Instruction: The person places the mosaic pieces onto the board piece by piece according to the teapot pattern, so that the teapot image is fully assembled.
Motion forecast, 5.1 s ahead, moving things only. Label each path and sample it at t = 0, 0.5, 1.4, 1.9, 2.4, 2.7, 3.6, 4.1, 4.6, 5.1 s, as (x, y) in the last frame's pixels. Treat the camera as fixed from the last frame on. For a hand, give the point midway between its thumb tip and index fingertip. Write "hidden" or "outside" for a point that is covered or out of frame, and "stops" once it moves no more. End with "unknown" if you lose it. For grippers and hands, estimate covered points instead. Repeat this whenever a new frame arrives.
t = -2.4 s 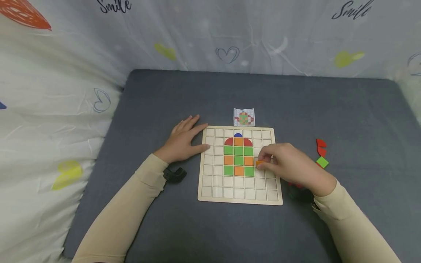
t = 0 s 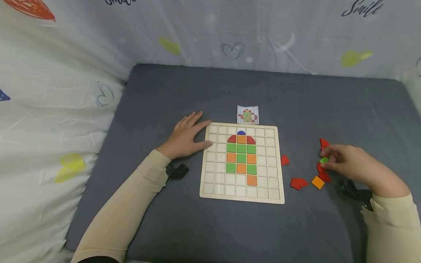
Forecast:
green square tile: (324, 160) (325, 160) (293, 147) (259, 158) (243, 175) (240, 180) stops
orange square tile: (318, 183) (318, 183) (318, 183) (318, 183) (318, 183) (318, 183) (318, 183) (317, 182) (316, 181) (309, 178)
right hand: (320, 162) (323, 163) (291, 147) (260, 160) (244, 176) (243, 181) (246, 177) (278, 172) (312, 184) (308, 183)

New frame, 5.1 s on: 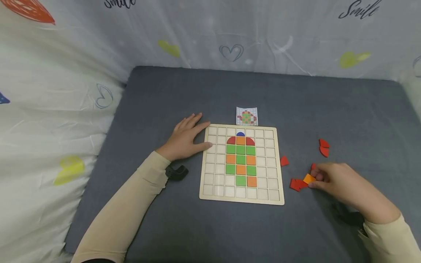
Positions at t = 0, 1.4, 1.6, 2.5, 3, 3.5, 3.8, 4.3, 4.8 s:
orange square tile: (309, 179) (247, 167) (235, 175) (229, 181) stops
right hand: (308, 184) (249, 169) (236, 178) (228, 185) (253, 165) (281, 160) (282, 164) (286, 164) (283, 157)

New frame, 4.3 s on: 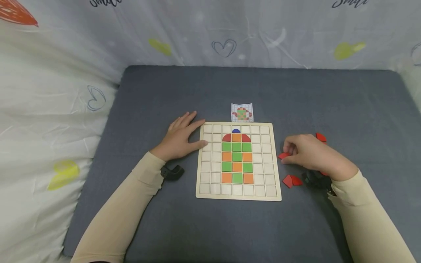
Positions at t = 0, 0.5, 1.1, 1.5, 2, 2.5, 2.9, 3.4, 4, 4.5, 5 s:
red quarter-circle tile: (284, 156) (283, 153) (259, 144) (256, 148) stops
red quarter-circle tile: (320, 137) (320, 137) (320, 137) (320, 137) (320, 137) (321, 138) (321, 138) (316, 136) (299, 135) (272, 146) (267, 157)
right hand: (283, 160) (280, 152) (260, 144) (256, 149) (255, 150) (284, 131) (316, 130) (316, 138) (296, 137) (270, 145) (266, 159)

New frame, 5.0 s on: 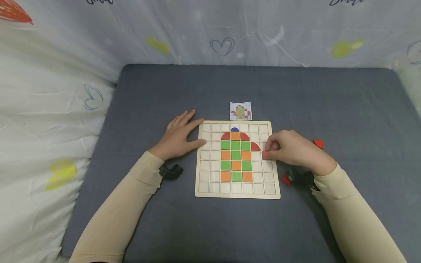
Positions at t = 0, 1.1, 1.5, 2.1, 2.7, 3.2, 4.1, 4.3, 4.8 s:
red quarter-circle tile: (286, 180) (286, 180) (286, 180) (286, 177) (269, 167) stops
right hand: (264, 157) (271, 164) (281, 178) (285, 181) (272, 168) (267, 168) (267, 168) (266, 164) (266, 164)

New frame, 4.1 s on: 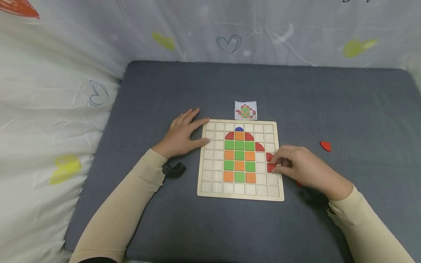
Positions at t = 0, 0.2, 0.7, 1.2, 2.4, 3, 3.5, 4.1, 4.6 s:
red quarter-circle tile: (300, 184) (300, 184) (300, 184) (300, 184) (294, 179) (267, 171) (262, 180) (260, 180) (259, 178)
right hand: (271, 170) (270, 166) (271, 165) (278, 166) (292, 184) (265, 177) (262, 184) (265, 186) (262, 184)

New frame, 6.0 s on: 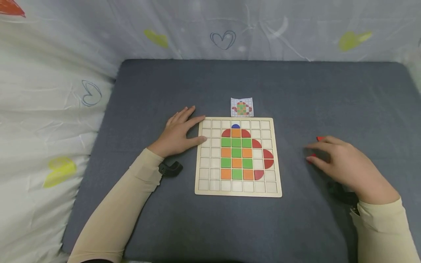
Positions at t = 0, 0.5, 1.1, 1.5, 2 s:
red quarter-circle tile: (312, 156) (312, 157) (298, 148) (276, 141) hidden
right hand: (306, 155) (308, 160) (293, 151) (273, 145) unknown

